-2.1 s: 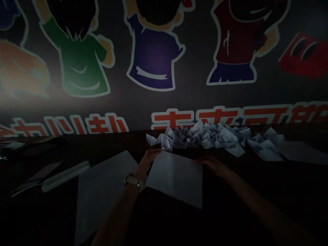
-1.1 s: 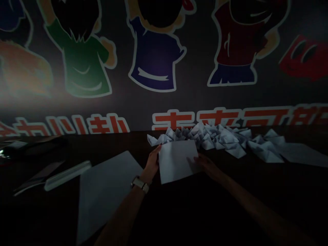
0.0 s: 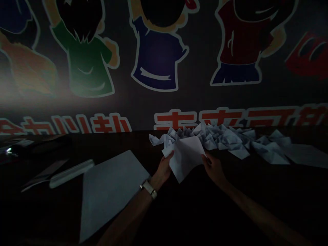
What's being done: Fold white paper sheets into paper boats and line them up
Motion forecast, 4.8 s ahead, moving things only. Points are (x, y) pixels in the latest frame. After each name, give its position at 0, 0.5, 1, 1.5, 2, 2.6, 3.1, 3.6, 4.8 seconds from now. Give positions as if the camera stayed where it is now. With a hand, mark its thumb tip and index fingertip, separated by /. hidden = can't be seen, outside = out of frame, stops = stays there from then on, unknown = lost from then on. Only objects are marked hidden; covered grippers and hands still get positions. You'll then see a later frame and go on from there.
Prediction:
white paper sheet: (186, 156) (184, 155) (190, 174) (188, 174) (188, 174) (188, 175) (188, 175) (185, 171) (190, 196)
left hand: (174, 152)/(175, 151) (182, 156)/(185, 153) (184, 159)/(187, 161) (181, 156)/(183, 160) (181, 156)/(181, 157) (181, 156)/(181, 155) (180, 155)/(181, 156) (174, 152)/(175, 155) (190, 175)/(188, 173)
right hand: (201, 156)/(198, 151) (185, 176)/(182, 159) (192, 160)/(189, 159) (191, 164)/(188, 163) (191, 164)/(188, 164) (192, 164)/(189, 164) (191, 164)/(189, 165) (192, 162)/(190, 164) (188, 178)/(194, 185)

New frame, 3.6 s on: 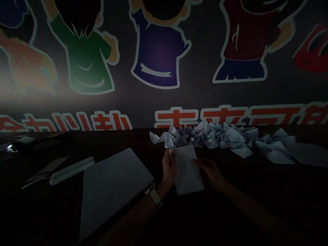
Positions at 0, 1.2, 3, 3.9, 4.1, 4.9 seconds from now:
white paper sheet: (187, 170) (191, 195) (183, 170) (185, 171) (184, 173) (192, 174)
left hand: (175, 151)/(176, 154) (192, 174)/(190, 172) (173, 150)/(175, 154) (175, 153)/(177, 151) (176, 157)/(177, 158) (177, 161)/(176, 149)
right hand: (194, 161)/(192, 162) (189, 177)/(195, 184) (198, 159)/(197, 160) (200, 162)/(198, 167) (197, 162)/(195, 166) (201, 160)/(199, 161)

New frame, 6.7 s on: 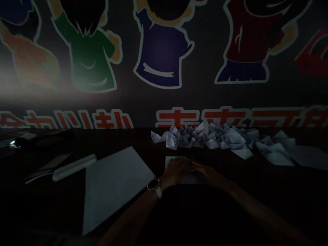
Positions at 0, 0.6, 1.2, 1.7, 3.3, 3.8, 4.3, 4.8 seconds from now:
white paper sheet: (188, 172) (188, 173) (188, 173) (190, 173) (189, 188) stops
right hand: (196, 172)/(188, 164) (196, 173)/(188, 165) (195, 174)/(187, 164) (192, 164)/(189, 159) (191, 169)/(196, 171) (191, 169)/(196, 171) (191, 169)/(195, 171) (192, 170)/(193, 170)

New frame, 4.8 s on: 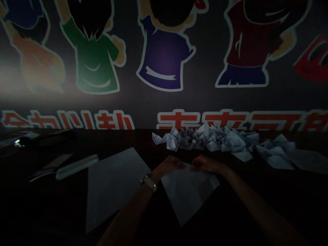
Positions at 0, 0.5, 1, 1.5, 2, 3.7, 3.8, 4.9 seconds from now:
white paper sheet: (189, 191) (191, 194) (190, 195) (191, 194) (191, 191) (183, 155) (184, 157) (179, 146)
left hand: (187, 167)/(185, 167) (188, 170)/(187, 170) (187, 171)/(189, 168) (187, 167)/(186, 170) (182, 157)/(180, 169) (173, 149)/(174, 152) (174, 150)/(175, 152) (177, 152)/(178, 152)
right hand: (192, 171)/(194, 172) (191, 174)/(192, 176) (189, 173)/(192, 176) (188, 172)/(192, 176) (189, 171)/(192, 176) (195, 153)/(191, 154) (194, 155)/(191, 154) (188, 159)/(185, 160)

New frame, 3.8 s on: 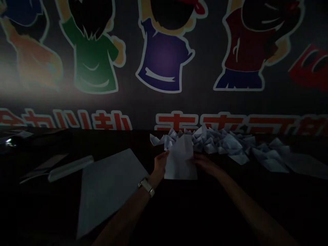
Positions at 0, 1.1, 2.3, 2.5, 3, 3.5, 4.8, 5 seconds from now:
white paper sheet: (181, 159) (177, 148) (188, 168) (185, 177) (187, 176) (188, 175) (187, 179) (187, 180)
left hand: (171, 152)/(172, 154) (175, 154)/(176, 154) (179, 157)/(179, 159) (178, 159)/(180, 157) (183, 162)/(184, 165) (183, 167)/(183, 168) (185, 173)/(184, 170) (186, 173)/(185, 171)
right hand: (192, 157)/(189, 157) (185, 161)/(182, 163) (202, 142)/(195, 146) (194, 159)/(194, 165) (187, 164)/(189, 170) (192, 163)/(191, 167) (187, 171)/(188, 170) (187, 172)/(186, 169)

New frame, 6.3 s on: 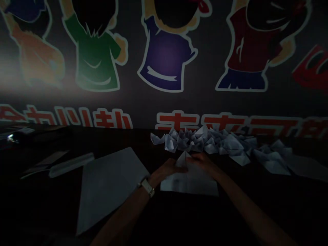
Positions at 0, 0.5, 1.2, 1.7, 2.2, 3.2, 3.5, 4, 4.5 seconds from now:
white paper sheet: (189, 178) (188, 178) (191, 187) (192, 187) (193, 187) (199, 177) (193, 174) (184, 168) (184, 168)
left hand: (188, 169)/(186, 168) (187, 163)/(183, 169) (192, 175)/(193, 166) (192, 175)/(191, 173) (187, 163)/(185, 173) (181, 160)/(181, 159) (188, 180)/(191, 172) (186, 178)/(188, 167) (186, 179)/(189, 167)
right hand: (187, 159)/(189, 164) (187, 161)/(189, 165) (185, 160)/(185, 162) (185, 162)/(185, 164) (188, 161)/(188, 163) (197, 158)/(196, 160) (193, 160)/(190, 154) (188, 173)/(184, 163) (188, 172)/(183, 161)

